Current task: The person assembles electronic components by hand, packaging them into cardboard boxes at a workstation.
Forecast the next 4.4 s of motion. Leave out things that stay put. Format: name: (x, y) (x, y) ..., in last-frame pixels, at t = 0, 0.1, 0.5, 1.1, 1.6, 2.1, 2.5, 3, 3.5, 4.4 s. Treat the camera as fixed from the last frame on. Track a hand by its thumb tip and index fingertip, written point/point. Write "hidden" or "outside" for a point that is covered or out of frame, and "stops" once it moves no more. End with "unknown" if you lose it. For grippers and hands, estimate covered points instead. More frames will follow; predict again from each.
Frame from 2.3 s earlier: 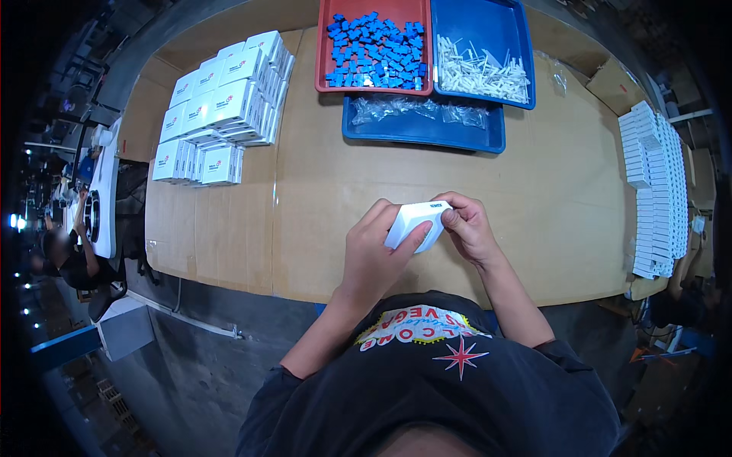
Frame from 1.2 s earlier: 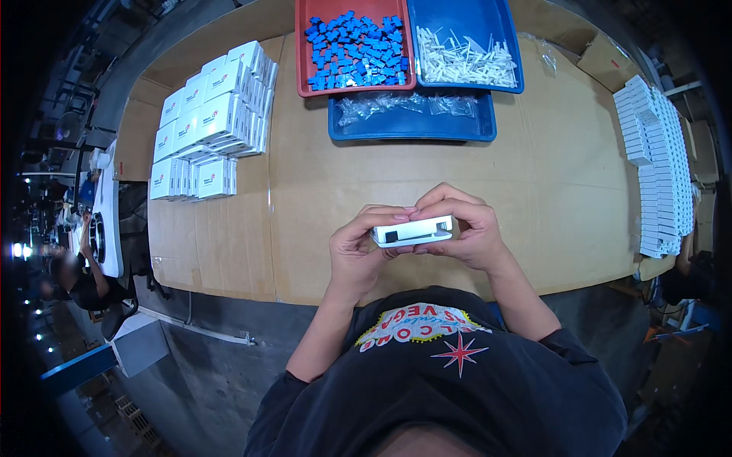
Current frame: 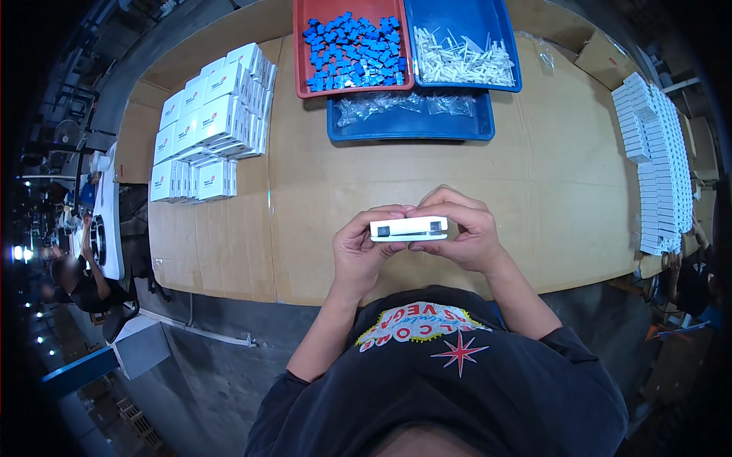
white plastic box with logo: (408, 230) (408, 229) (408, 230) (406, 202) (406, 222) (408, 207) (416, 210) (402, 211) stops
left hand: (405, 246)/(396, 216) (407, 246)/(397, 216) (404, 245)/(397, 218) (396, 215)/(393, 199) (396, 214)/(402, 215) (404, 220)/(398, 203) (408, 227)/(402, 210) (401, 224)/(393, 207) (396, 229)/(382, 196) (386, 208)/(403, 205)
right hand: (413, 248)/(410, 215) (413, 247)/(411, 215) (414, 243)/(410, 214) (423, 197)/(427, 169) (413, 211)/(407, 214) (414, 219)/(413, 201) (419, 223)/(420, 206) (415, 223)/(418, 205) (418, 226)/(417, 199) (432, 193)/(419, 199)

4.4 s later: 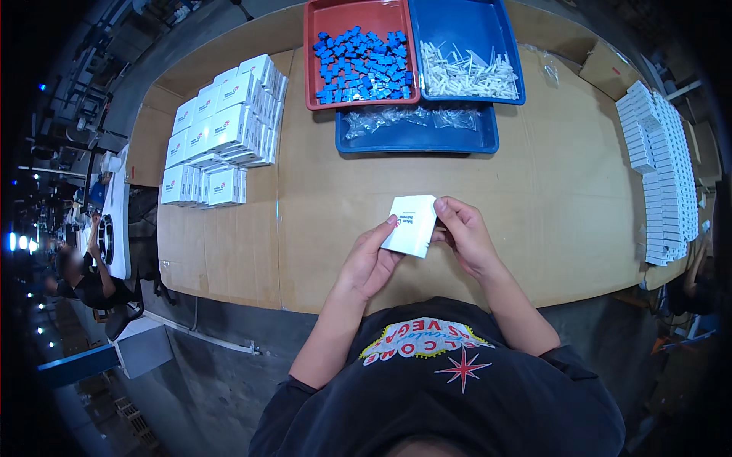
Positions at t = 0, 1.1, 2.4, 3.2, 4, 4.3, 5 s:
white plastic box with logo: (411, 225) (401, 209) (450, 193) (604, 160) (655, 135) (653, 130) (644, 134)
left hand: (391, 220)/(408, 217) (385, 221)/(390, 209) (423, 228)/(417, 197) (433, 249)/(438, 238) (431, 259)/(433, 255) (432, 260)/(433, 255) (444, 255)/(444, 249)
right hand: (435, 205)/(423, 211) (410, 228)/(417, 191) (424, 224)/(449, 170) (564, 167)/(593, 156) (642, 125)/(660, 139) (639, 125)/(654, 135) (641, 135)/(651, 136)

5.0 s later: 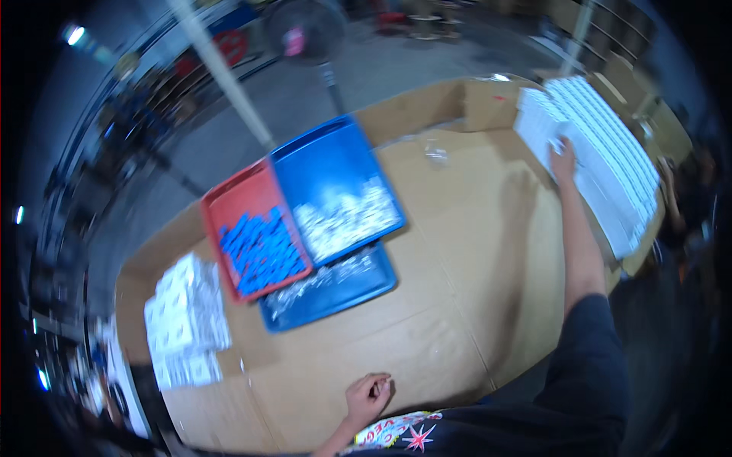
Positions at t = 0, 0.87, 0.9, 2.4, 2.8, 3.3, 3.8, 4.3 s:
white plastic box with logo: (557, 145) (573, 182) stops
white plastic box with logo: (185, 264) (185, 264) (185, 264) (166, 246) (161, 274) (263, 336) (341, 378) (344, 373)
left hand: (392, 381)/(391, 376) (334, 390)/(328, 381) (322, 394)/(315, 386) (275, 417)/(271, 416) (274, 414)/(273, 413) (266, 412)/(266, 409) (305, 381)/(348, 366) (320, 376)/(346, 358)
right hand: (557, 144)/(567, 136) (391, 350)/(388, 342) (380, 351)/(375, 343) (165, 253)/(167, 239) (162, 282)/(161, 263) (258, 337)/(252, 304) (335, 401)/(311, 357) (336, 407)/(320, 373)

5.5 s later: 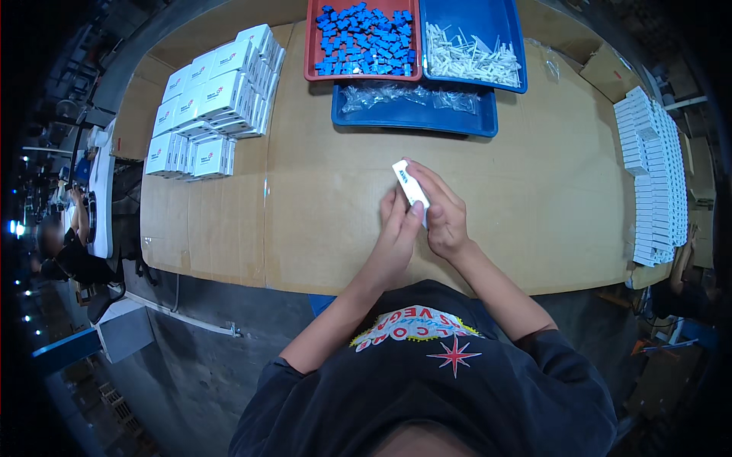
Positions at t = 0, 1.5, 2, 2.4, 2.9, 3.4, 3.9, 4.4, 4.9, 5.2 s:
white plastic box with logo: (413, 193) (403, 200) (399, 201) (389, 194) (386, 198) (387, 204) (390, 199) (382, 206) (381, 214) (385, 193)
left hand: (414, 205)/(408, 182) (393, 190)/(416, 190) (387, 191)/(410, 190) (383, 189)/(381, 170) (387, 192)/(373, 164) (387, 202)/(377, 171) (413, 225)/(375, 165) (382, 222)/(374, 177) (373, 227)/(373, 183) (395, 220)/(369, 165)
right hand: (432, 209)/(407, 175) (406, 229)/(403, 175) (413, 222)/(400, 176) (414, 195)/(400, 172) (398, 211)/(393, 185) (400, 219)/(392, 189) (394, 204)/(390, 181) (388, 215)/(382, 188) (392, 218)/(380, 195) (404, 198)/(389, 182)

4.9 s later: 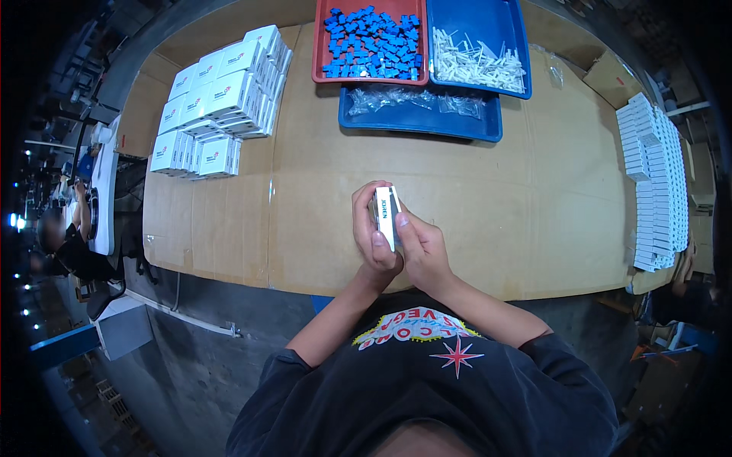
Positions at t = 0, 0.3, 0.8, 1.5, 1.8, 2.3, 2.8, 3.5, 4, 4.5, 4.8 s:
white plastic box with logo: (387, 216) (391, 195) (415, 213) (421, 194) (395, 196) (391, 196) (389, 197) (402, 194) (391, 194) (396, 201) (390, 198)
left hand: (379, 229)/(379, 185) (401, 222)/(375, 168) (388, 190)/(423, 189) (425, 211)/(398, 171) (380, 192)/(396, 181) (389, 193)/(397, 182) (385, 194)/(399, 191) (411, 214)/(377, 161) (382, 193)/(381, 162) (381, 204)/(386, 164) (380, 202)/(374, 159)
right hand: (397, 220)/(386, 197) (410, 201)/(395, 185) (405, 243)/(407, 187) (453, 195)/(419, 170) (414, 223)/(408, 184) (408, 218)/(405, 189) (408, 218)/(404, 193) (404, 205)/(401, 182) (398, 221)/(402, 183) (410, 223)/(408, 187) (413, 205)/(402, 180)

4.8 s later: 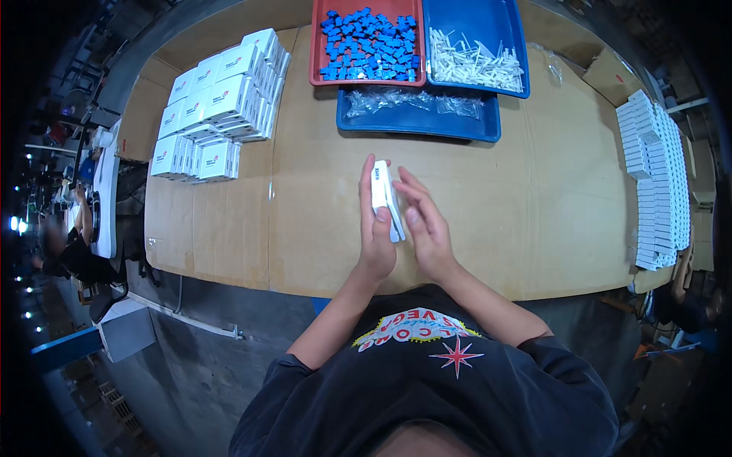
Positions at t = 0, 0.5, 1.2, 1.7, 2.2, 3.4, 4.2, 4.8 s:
white plastic box with logo: (387, 200) (386, 206) (386, 219) (386, 204) (409, 215) (385, 203) (385, 196) (385, 194)
left hand: (375, 205)/(370, 161) (402, 220)/(373, 169) (380, 236)/(375, 184) (363, 195)/(383, 169) (381, 193)/(419, 188) (370, 193)/(394, 195) (384, 199)/(363, 167) (358, 187)/(375, 162)
right hand: (409, 207)/(398, 182) (391, 209)/(389, 187) (395, 220)/(383, 199) (399, 238)/(403, 183) (399, 250)/(400, 193) (401, 225)/(397, 197) (410, 201)/(399, 183) (386, 222)/(392, 186)

